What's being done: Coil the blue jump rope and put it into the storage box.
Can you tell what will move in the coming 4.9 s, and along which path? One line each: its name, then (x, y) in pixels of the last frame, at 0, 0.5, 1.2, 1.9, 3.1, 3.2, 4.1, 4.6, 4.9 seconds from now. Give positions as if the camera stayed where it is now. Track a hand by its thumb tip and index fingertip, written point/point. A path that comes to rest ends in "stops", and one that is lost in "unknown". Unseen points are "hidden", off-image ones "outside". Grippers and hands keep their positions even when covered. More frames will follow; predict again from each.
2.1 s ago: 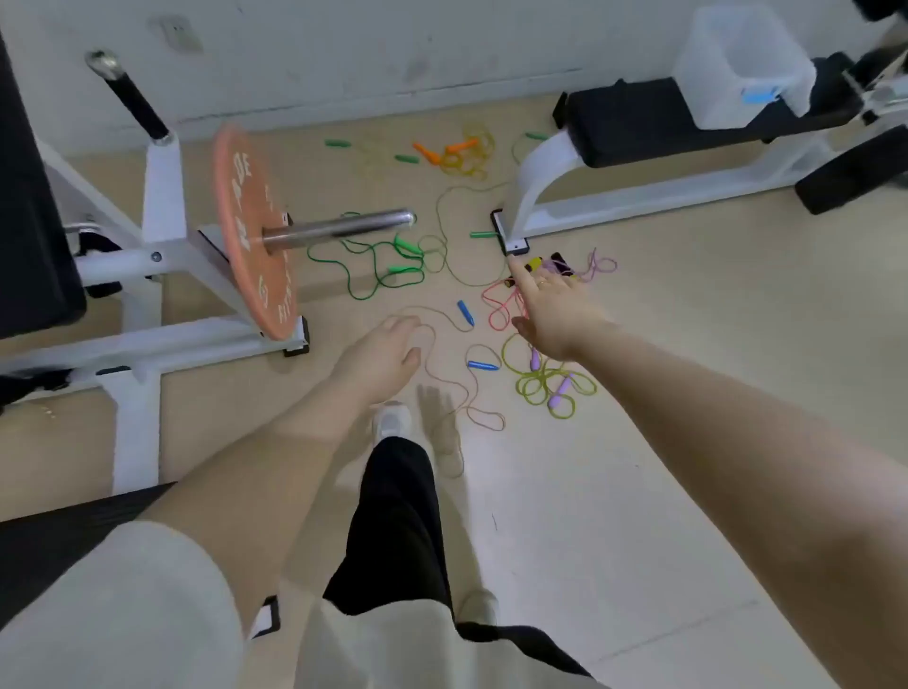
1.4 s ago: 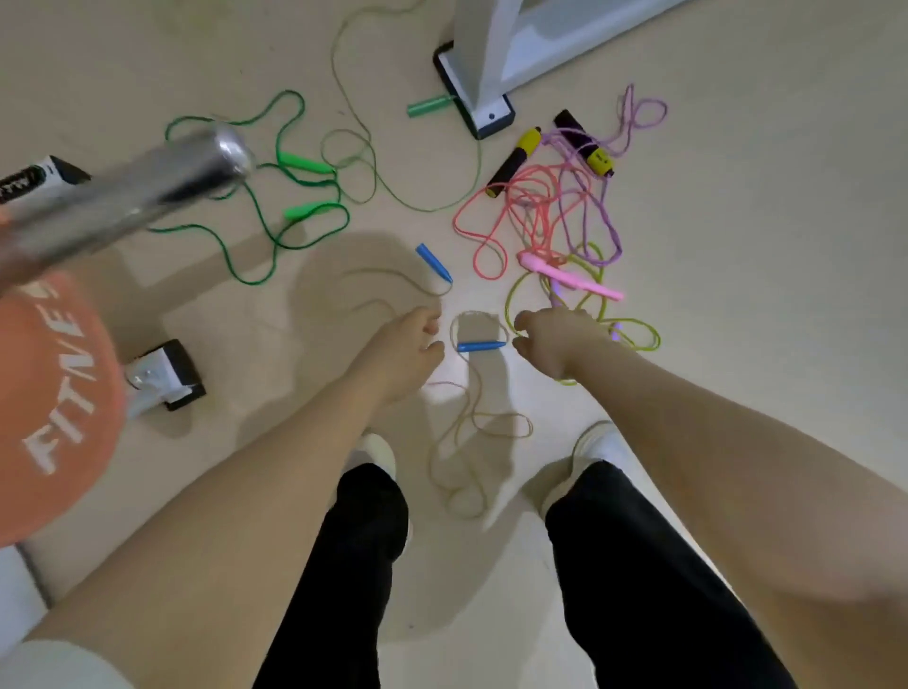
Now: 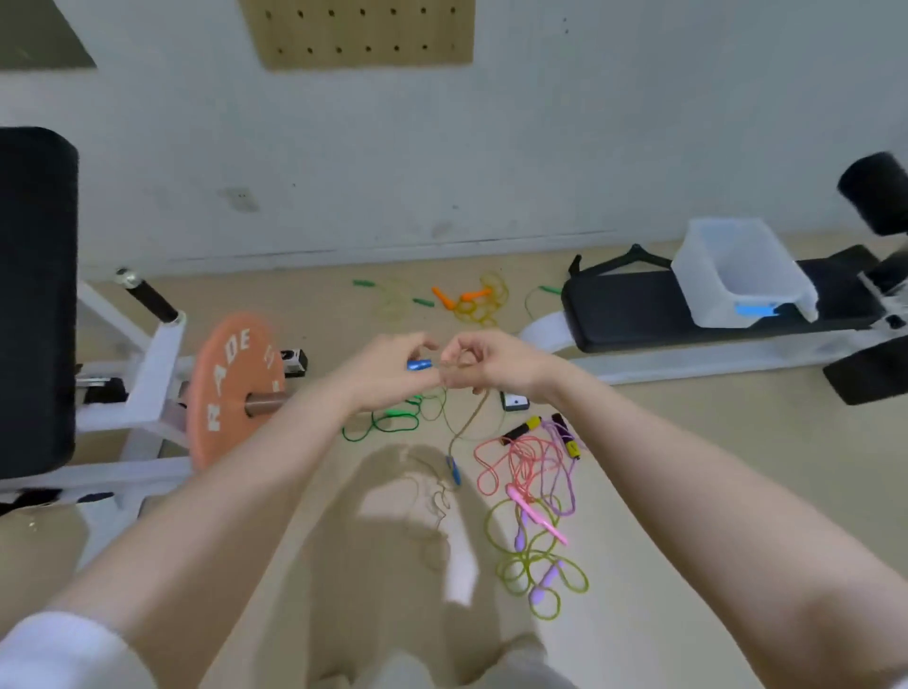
jump rope with blue handles: (433, 369) (197, 427) (136, 432) (217, 578) (230, 440) (206, 391) (176, 538) (151, 683) (180, 638)
left hand: (455, 374)/(446, 355) (216, 291)/(205, 330) (121, 257)/(114, 300) (318, 450)/(321, 500) (219, 272)/(231, 310) (122, 234)/(135, 264) (180, 367)/(174, 427) (284, 613)/(309, 603) (256, 500)/(285, 527)
right hand: (444, 387)/(444, 376) (311, 359)/(340, 374) (190, 379)/(198, 387) (329, 233)/(291, 245) (257, 455)/(270, 494) (326, 493)/(335, 506) (232, 531)/(228, 559) (321, 405)/(300, 411) (354, 414)/(311, 418)

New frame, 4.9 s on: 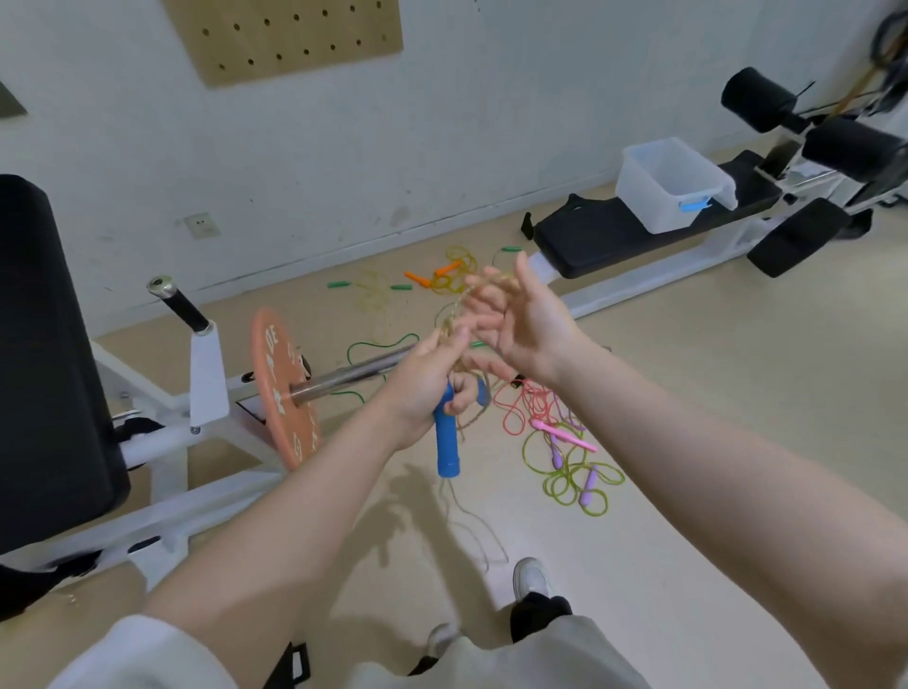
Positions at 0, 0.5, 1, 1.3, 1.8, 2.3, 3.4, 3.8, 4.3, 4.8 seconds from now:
jump rope with blue handles: (448, 430) (446, 417) (438, 464) (417, 457) (450, 373) (500, 312) (580, 269) (583, 343) (512, 294) (550, 267)
left hand: (467, 326)/(497, 335) (451, 329)/(477, 351) (460, 361)/(480, 399) (475, 379)/(471, 401) (441, 276)/(446, 300) (452, 256)/(483, 258) (560, 294)/(570, 281) (547, 341)/(538, 332) (482, 308)/(470, 287) (550, 297)/(534, 241)
right hand: (510, 256)/(477, 270) (500, 266)/(475, 273) (483, 292)/(468, 273) (475, 314)/(468, 344) (452, 339)/(456, 340) (493, 338)/(497, 310) (573, 277)/(583, 289) (563, 279)/(581, 271) (539, 346)/(547, 347) (547, 302)/(566, 312)

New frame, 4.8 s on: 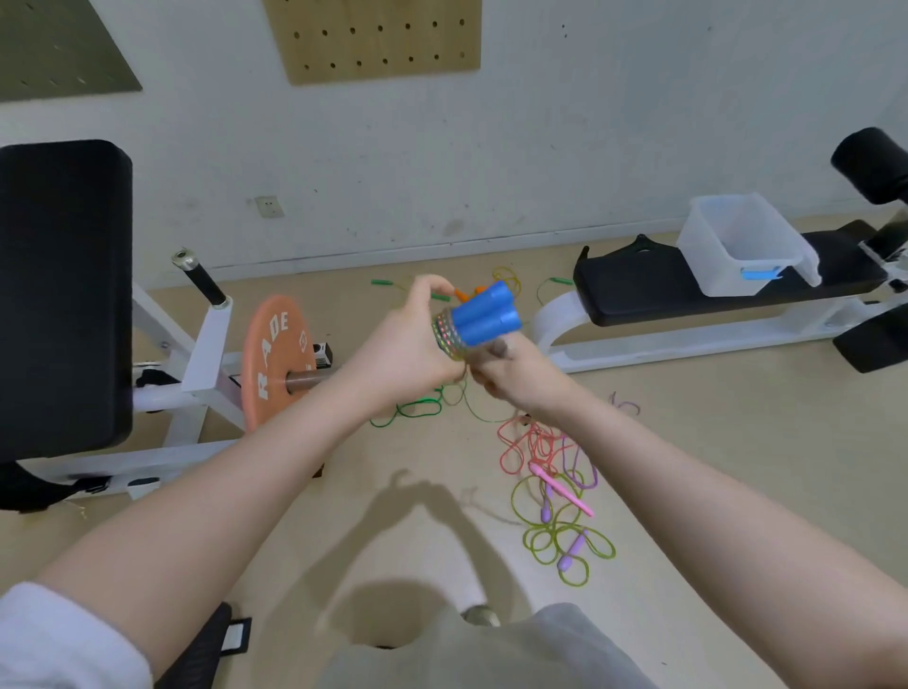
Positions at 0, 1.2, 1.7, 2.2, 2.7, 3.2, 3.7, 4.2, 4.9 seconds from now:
jump rope with blue handles: (468, 324) (479, 389) (452, 328) (472, 348) (448, 341) (471, 389) (478, 329) (436, 305) (462, 363)
left hand: (460, 357)/(456, 293) (456, 387)/(465, 324) (450, 355)/(446, 332) (476, 375)/(477, 288) (431, 370)/(429, 341) (449, 410)/(459, 385) (504, 384)/(462, 294) (441, 274)/(442, 323) (491, 362)/(461, 395)
right hand: (467, 360)/(469, 377) (463, 336)/(472, 343) (466, 375)/(467, 392) (463, 319)/(487, 304) (455, 415)/(473, 420) (465, 358)/(480, 351) (484, 338)/(482, 329) (446, 362)/(452, 381) (473, 377)/(436, 319)

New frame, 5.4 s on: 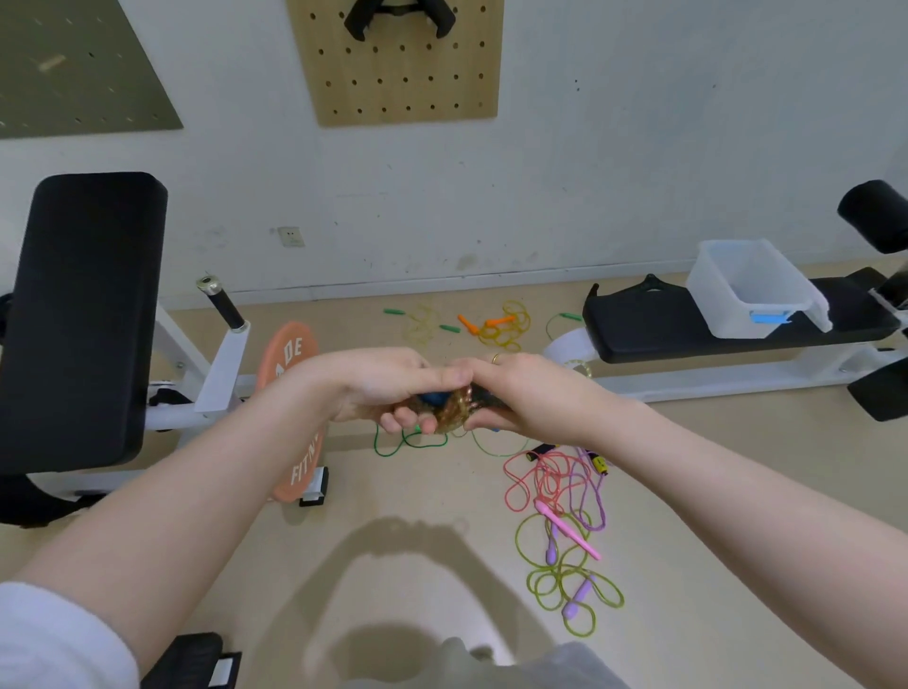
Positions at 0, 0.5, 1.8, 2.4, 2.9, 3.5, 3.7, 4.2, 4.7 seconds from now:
jump rope with blue handles: (453, 406) (458, 348) (420, 378) (508, 450) (470, 389) (488, 421) (477, 404) (481, 378) (479, 371)
left hand: (479, 370)/(458, 414) (472, 327)/(476, 330) (440, 392)/(426, 355) (473, 469)/(513, 411) (491, 410)/(492, 367) (494, 353)/(531, 398) (492, 354)/(515, 386) (491, 362)/(494, 359) (490, 369)/(493, 345)
right hand: (456, 413)/(435, 361) (456, 345)/(470, 362) (458, 414)/(450, 425) (503, 415)/(532, 417) (485, 360)/(462, 356) (493, 385)/(484, 388) (486, 393)/(498, 371) (497, 362)/(507, 362) (495, 359)/(502, 368)

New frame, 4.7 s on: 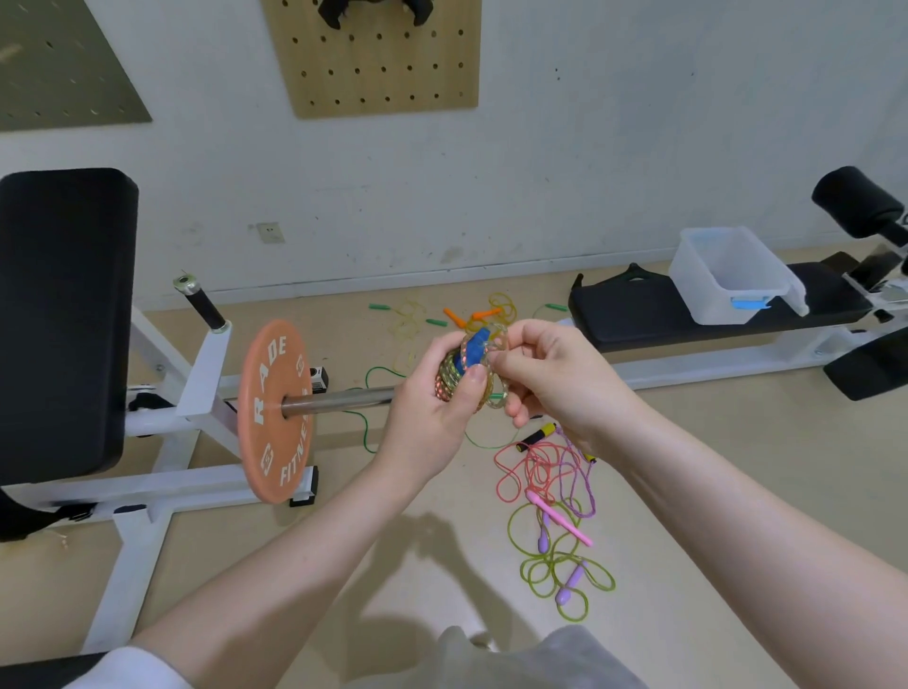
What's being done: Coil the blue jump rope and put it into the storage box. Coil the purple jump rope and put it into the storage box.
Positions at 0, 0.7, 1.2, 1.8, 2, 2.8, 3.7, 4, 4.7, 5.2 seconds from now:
jump rope with blue handles: (470, 367) (468, 358) (480, 389) (467, 348) (475, 356) (672, 308) (785, 278) (742, 284) (724, 283) (724, 283)
left hand: (480, 364)/(482, 340) (500, 372)/(495, 344) (492, 337)/(512, 378) (476, 289)/(488, 316) (466, 291)/(502, 319) (740, 273)/(740, 278) (780, 232)/(777, 239) (733, 239)/(734, 241) (732, 256)/(730, 257) (689, 457)/(688, 454)
right hand: (485, 354)/(493, 363) (492, 353)/(493, 351) (499, 362)/(516, 362) (467, 327)/(483, 331) (491, 346)/(485, 331) (715, 302)/(711, 293) (819, 243)/(813, 259) (766, 259)/(764, 262) (738, 248)/(744, 245) (705, 404)/(717, 403)

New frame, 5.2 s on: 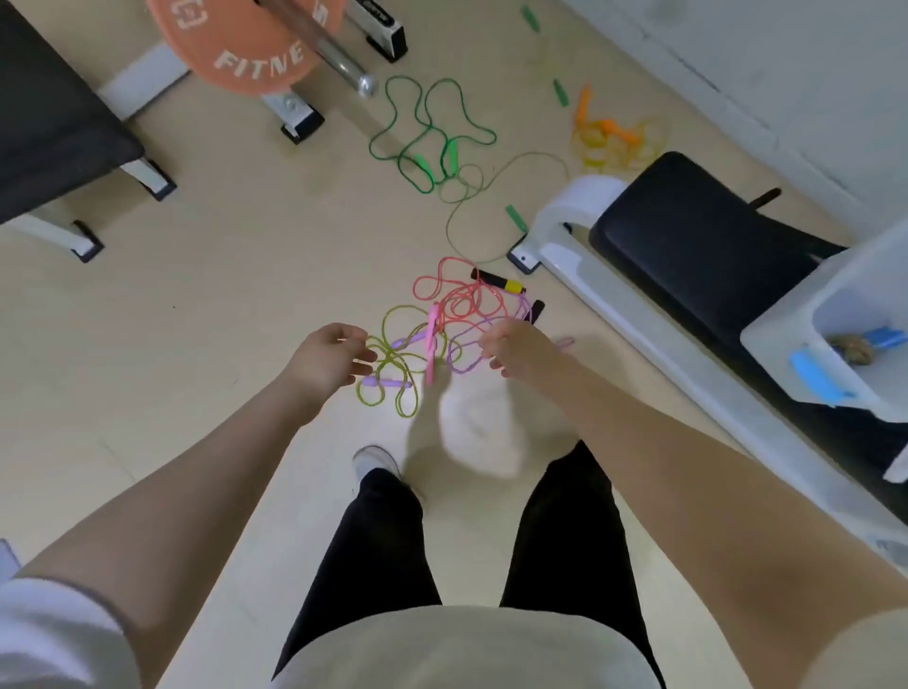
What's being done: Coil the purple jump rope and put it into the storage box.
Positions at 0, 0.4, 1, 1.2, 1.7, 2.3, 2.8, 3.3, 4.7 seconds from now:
jump rope with purple handles and yellow-green cord: (399, 361) (399, 361) (394, 362) (371, 337) (241, 31) (226, 5) outside (83, 17) outside
left hand: (359, 340)/(369, 340) (358, 358)/(365, 356) (388, 385)/(390, 379) (364, 333)/(364, 336) outside outside outside outside outside
right hand: (485, 344)/(481, 351) (430, 356)/(433, 363) (399, 355)/(400, 361) (388, 323)/(387, 321) (271, 123)/(284, 131) (216, 19)/outside outside/(390, 0) (126, 20)/(121, 24) outside

